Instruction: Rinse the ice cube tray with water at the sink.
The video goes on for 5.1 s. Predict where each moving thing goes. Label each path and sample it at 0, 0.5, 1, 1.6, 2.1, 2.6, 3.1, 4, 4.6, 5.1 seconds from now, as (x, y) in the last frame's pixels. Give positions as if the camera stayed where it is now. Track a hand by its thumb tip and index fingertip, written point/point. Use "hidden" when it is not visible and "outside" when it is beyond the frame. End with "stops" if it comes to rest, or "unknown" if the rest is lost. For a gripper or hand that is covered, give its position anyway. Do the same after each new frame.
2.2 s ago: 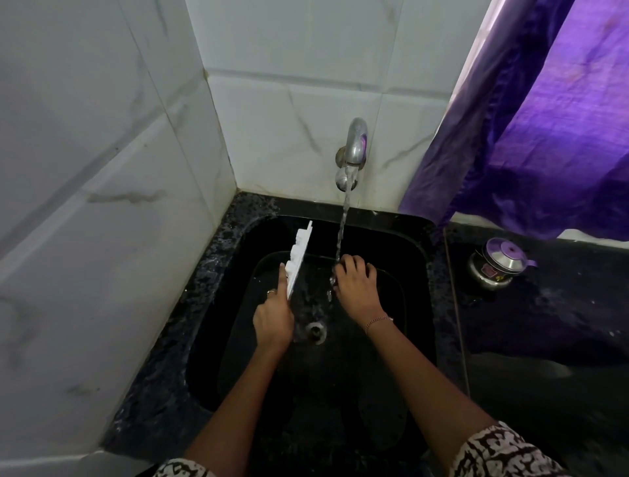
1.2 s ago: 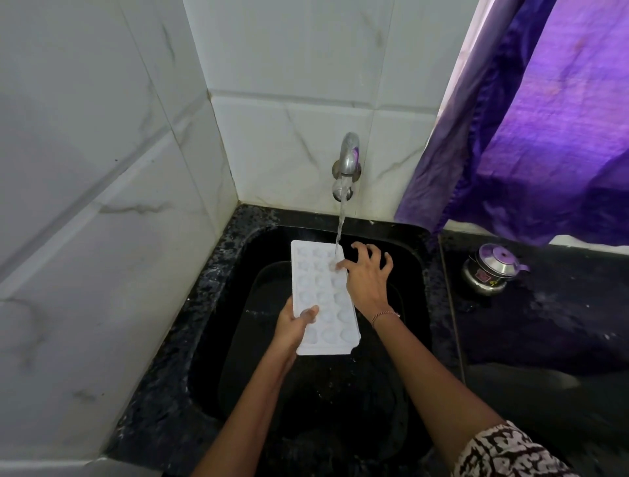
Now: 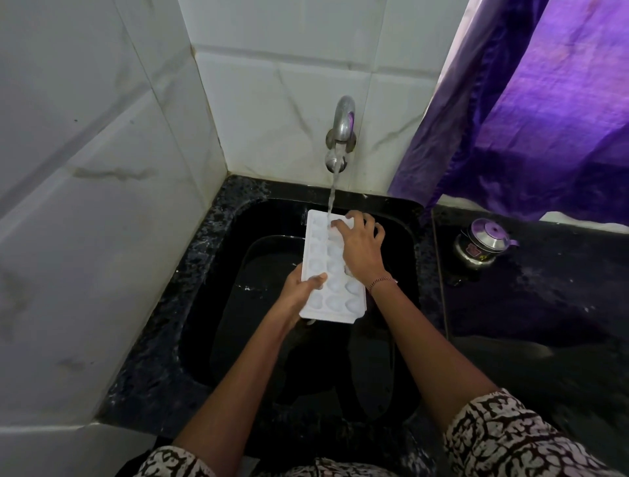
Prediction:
white ice cube tray: (333, 267) (340, 267) (333, 277) (322, 274) (320, 277) (325, 268) (312, 272) (312, 261) (305, 254) (287, 241)
left hand: (325, 276)/(321, 264) (332, 277)/(328, 265) (325, 287)/(321, 276) (315, 284)/(309, 272) (313, 288)/(308, 275) (316, 280)/(311, 268) (303, 284)/(298, 273) (305, 275)/(301, 265) (299, 267)/(294, 258) (287, 258)/(279, 247)
right hand: (348, 249)/(334, 224) (340, 246)/(326, 231) (334, 237)/(318, 228) (326, 237)/(325, 230) (324, 239)/(334, 228) (331, 234)/(338, 228) (317, 239)/(325, 230) (348, 156)/(352, 162) (337, 160)/(329, 156) (329, 209)/(318, 228)

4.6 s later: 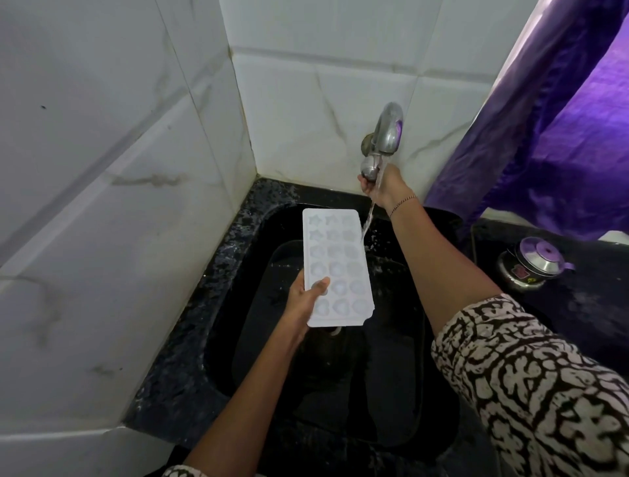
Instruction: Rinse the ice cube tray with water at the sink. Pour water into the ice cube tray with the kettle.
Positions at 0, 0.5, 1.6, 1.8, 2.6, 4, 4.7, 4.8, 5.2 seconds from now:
white ice cube tray: (336, 267) (318, 252) (339, 279) (339, 270) (364, 276) (579, 362) stops
left hand: (330, 281)/(324, 270) (317, 271)/(308, 258) (297, 261)/(281, 240) (295, 262)/(292, 253) (302, 270)/(302, 269) (503, 343)/(496, 337) (498, 345)/(492, 338) (496, 343)/(494, 336) (493, 284)/(485, 281)
right hand: (373, 168)/(365, 164) (363, 220)/(349, 238) (373, 289)/(374, 270) (378, 279)/(378, 261) (407, 294)/(421, 275) outside outside outside outside

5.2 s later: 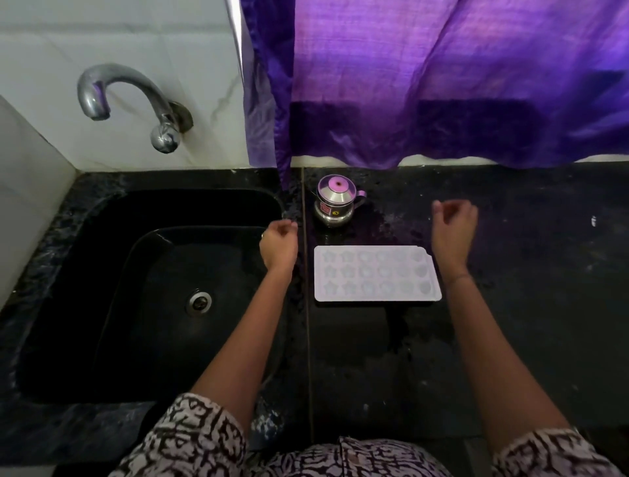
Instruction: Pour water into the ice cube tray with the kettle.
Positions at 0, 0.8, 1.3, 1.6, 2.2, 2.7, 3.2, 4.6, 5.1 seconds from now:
small steel kettle with pink lid and handle: (335, 200) (337, 198) (344, 195) (355, 209) (381, 236) (378, 235) (377, 232) (395, 236) (402, 232)
left hand: (293, 225)/(291, 224) (322, 179)/(323, 194) (327, 184)/(332, 184) (337, 198)/(339, 195) (319, 276)/(312, 273) (318, 276)/(312, 275) (319, 277)/(312, 275) (313, 278)/(309, 274) (313, 278)/(309, 274)
right hand: (439, 204)/(444, 208) (359, 187)/(354, 187) (354, 178)/(370, 190) (366, 188)/(386, 202) (391, 212)/(418, 226) (381, 209)/(411, 223) (380, 205)/(409, 219) (397, 211)/(427, 223) (410, 207)/(438, 222)

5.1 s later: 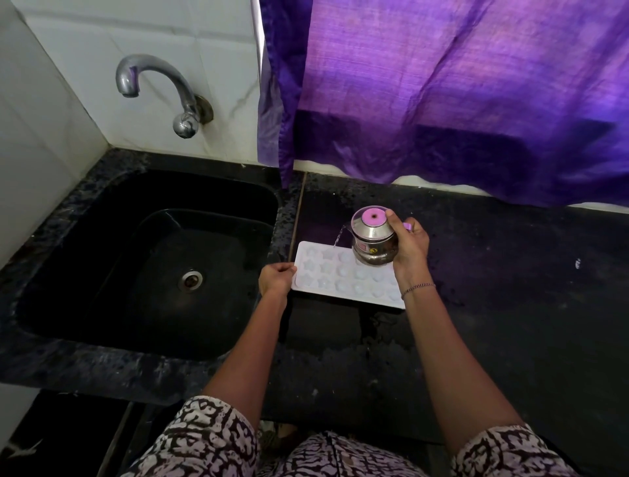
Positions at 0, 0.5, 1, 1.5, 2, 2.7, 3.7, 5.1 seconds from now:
small steel kettle with pink lid and handle: (374, 235) (381, 239) (383, 244) (389, 243) (400, 248) (404, 252) (420, 253) (434, 254)
right hand: (385, 213)/(407, 229) (392, 216)/(414, 233) (391, 220)/(415, 235) (398, 221)/(421, 236) (412, 226)/(432, 243) (412, 229)/(434, 243) (432, 230)/(454, 246) (449, 232)/(471, 252)

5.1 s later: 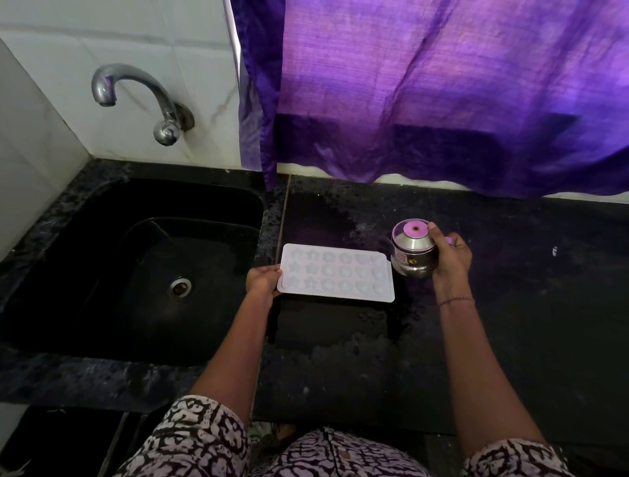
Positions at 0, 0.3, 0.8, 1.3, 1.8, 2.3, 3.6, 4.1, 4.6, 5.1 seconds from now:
small steel kettle with pink lid and handle: (415, 248) (416, 253) (419, 256) (421, 258) (418, 266) (421, 269) (405, 259) (401, 257) (383, 260) (386, 258)
right hand: (428, 225)/(449, 244) (427, 229)/(450, 245) (430, 234)/(451, 250) (434, 236)/(454, 251) (427, 246)/(451, 260) (429, 247)/(455, 262) (410, 238)/(436, 251) (408, 235)/(433, 249) (387, 237)/(413, 249) (391, 235)/(416, 250)

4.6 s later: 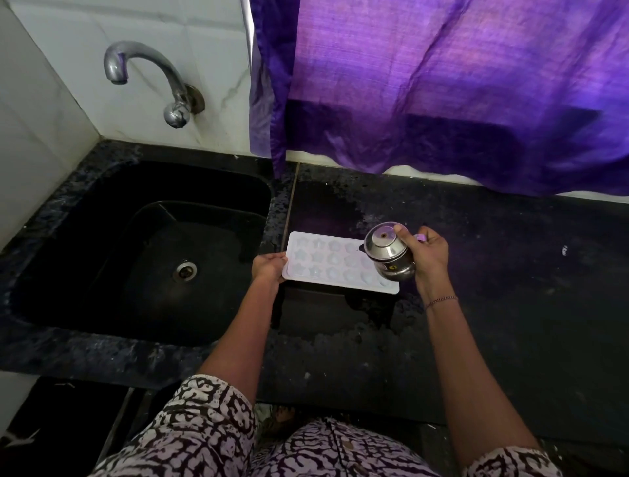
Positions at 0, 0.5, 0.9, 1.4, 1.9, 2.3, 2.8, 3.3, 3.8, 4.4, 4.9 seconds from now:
small steel kettle with pink lid and handle: (390, 251) (393, 249) (394, 249) (383, 247) (376, 246) (376, 245) (371, 242) (358, 240) (357, 240) (342, 236) (335, 233)
right hand: (395, 228)/(421, 241) (399, 226)/(424, 241) (401, 225)/(425, 241) (390, 222)/(414, 236) (381, 222)/(406, 236) (381, 221)/(406, 236) (380, 218)/(402, 234) (362, 217)/(389, 233) (362, 216)/(387, 233) (347, 211)/(372, 228) (337, 208)/(362, 222)

